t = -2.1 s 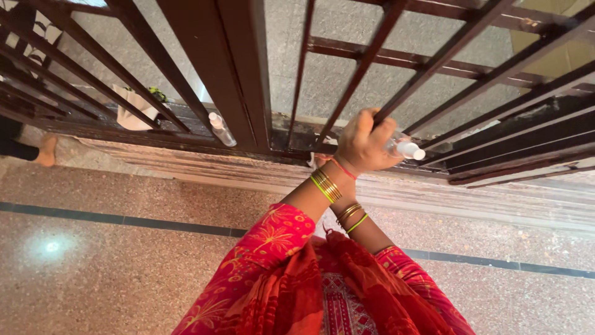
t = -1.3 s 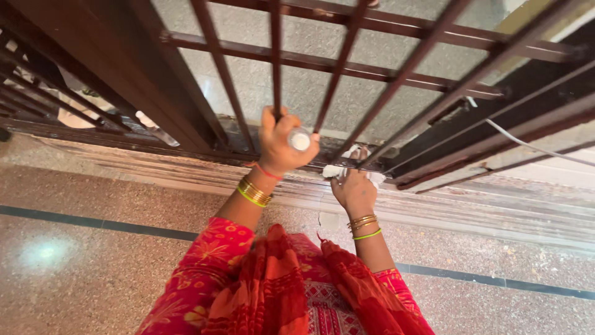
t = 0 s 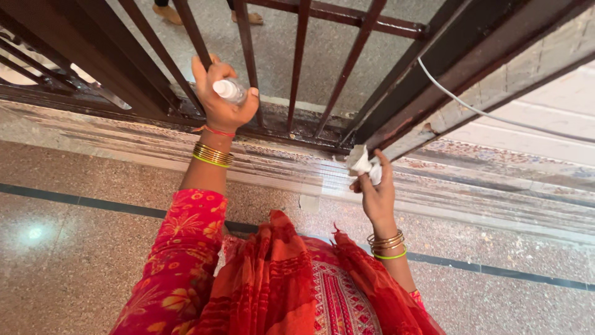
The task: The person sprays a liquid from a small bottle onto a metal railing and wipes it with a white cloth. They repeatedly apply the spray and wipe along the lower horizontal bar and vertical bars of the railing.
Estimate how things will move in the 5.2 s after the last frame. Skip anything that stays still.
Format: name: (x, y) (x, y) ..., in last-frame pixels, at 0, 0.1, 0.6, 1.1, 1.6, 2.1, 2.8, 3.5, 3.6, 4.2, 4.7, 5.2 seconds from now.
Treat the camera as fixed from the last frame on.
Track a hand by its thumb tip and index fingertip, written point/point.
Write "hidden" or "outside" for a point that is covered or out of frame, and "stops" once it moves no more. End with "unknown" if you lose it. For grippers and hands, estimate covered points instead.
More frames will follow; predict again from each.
small clear spray bottle with white nozzle: (231, 91) (230, 90) (231, 90) (233, 78) (237, 80) (246, 82) (250, 85) (253, 98) (253, 99) (241, 93) stops
white cloth: (363, 164) (373, 159) (367, 147) (357, 151) (352, 148) (353, 151) (355, 152) (345, 155) (348, 153) (341, 152) (360, 123) (415, 84)
left hand: (254, 88)/(232, 75) (254, 89)/(230, 75) (255, 86)/(231, 74) (254, 83)/(224, 47) (254, 79)/(239, 68) (264, 91)/(254, 71) (265, 97)/(254, 81) (268, 105)/(252, 76) (267, 104)/(251, 77) (258, 96)/(237, 77) stops
right hand: (361, 172)/(372, 152) (372, 168)/(388, 149) (350, 151)/(356, 131) (340, 157)/(344, 145) (341, 151)/(342, 142) (345, 154)/(345, 140) (346, 158)/(345, 145) (342, 157)/(349, 144) (346, 157)/(350, 146) (336, 156)/(344, 138) (363, 127)/(369, 108) (413, 73)/(421, 54)

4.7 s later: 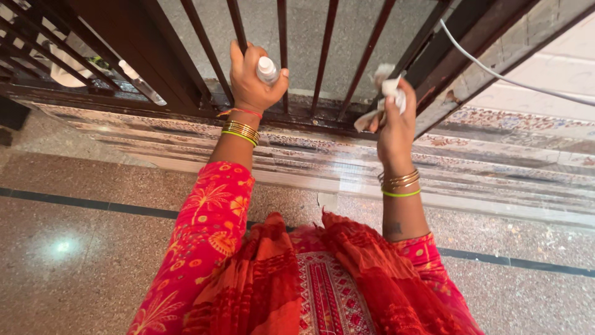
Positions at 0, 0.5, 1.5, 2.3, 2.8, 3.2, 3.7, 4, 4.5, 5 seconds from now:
white cloth: (386, 95) (449, 32) (364, 127) (341, 110) (390, 35) (374, 40) (347, 97) (350, 112) (349, 111) (347, 107)
left hand: (284, 69)/(263, 55) (286, 72)/(264, 56) (282, 69)/(260, 50) (286, 74)/(266, 59) (292, 74)/(275, 59) (290, 78)/(274, 58) (286, 72)/(269, 58) (286, 74)/(269, 60) (285, 75)/(268, 59) (284, 74)/(271, 53)
right hand: (389, 98)/(395, 79) (447, 19)/outside (360, 135)/(364, 122) (339, 122)/(341, 105) outside/(399, 12) (385, 27)/(377, 32) (347, 93)/(347, 94) (339, 108)/(343, 104) (340, 113)/(349, 102) (338, 109)/(347, 98)

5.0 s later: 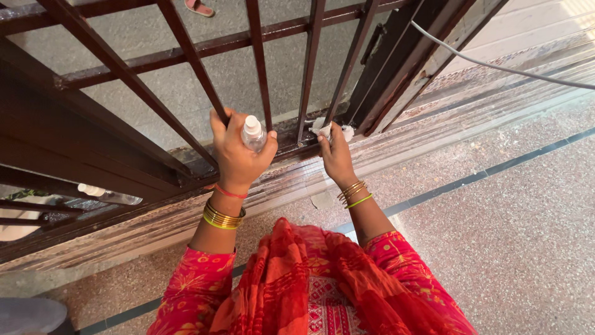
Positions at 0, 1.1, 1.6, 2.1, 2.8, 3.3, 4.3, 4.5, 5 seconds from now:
small clear spray bottle with white nozzle: (253, 133) (252, 140) (247, 137) (249, 138) (262, 144) (259, 144) (256, 139) (254, 139) (251, 141)
white cloth: (328, 129) (348, 49) (327, 116) (330, 128) (316, 133) (306, 141) (304, 72) (298, 79) (303, 140)
left hand: (270, 133)/(251, 121) (268, 130)/(248, 125) (262, 127)/(239, 123) (264, 129)/(242, 126) (275, 131)/(253, 128) (272, 132)/(250, 129) (269, 129)/(247, 125) (266, 128)/(244, 124) (262, 128)/(240, 127)
right hand: (320, 134)/(325, 121) (359, 39)/(346, 34) (323, 116)/(319, 114) (326, 135)/(323, 129) (305, 136)/(305, 120) (300, 147)/(298, 137) (302, 53)/(302, 60) (296, 83)/(295, 77) (290, 148)/(294, 136)

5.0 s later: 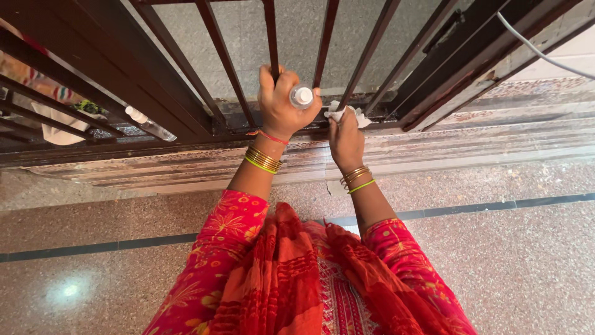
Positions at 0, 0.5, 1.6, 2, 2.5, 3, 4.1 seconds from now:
small clear spray bottle with white nozzle: (301, 98) (303, 97) (287, 95) (275, 85) (276, 90) (277, 86) (281, 93)
white cloth: (345, 114) (366, 120) (395, 113) (402, 91) (391, 112) stops
left hand: (316, 87)/(295, 80) (316, 86)/(296, 80) (302, 84)/(282, 78) (292, 73)/(270, 71) (294, 77)/(270, 77) (294, 74)/(271, 71) (298, 79)/(275, 78)
right hand: (330, 120)/(338, 108) (355, 126)/(352, 108) (380, 132)/(374, 113) (385, 99)/(380, 92) (368, 121)/(363, 99) (363, 128)/(360, 100) (371, 128)/(369, 120)

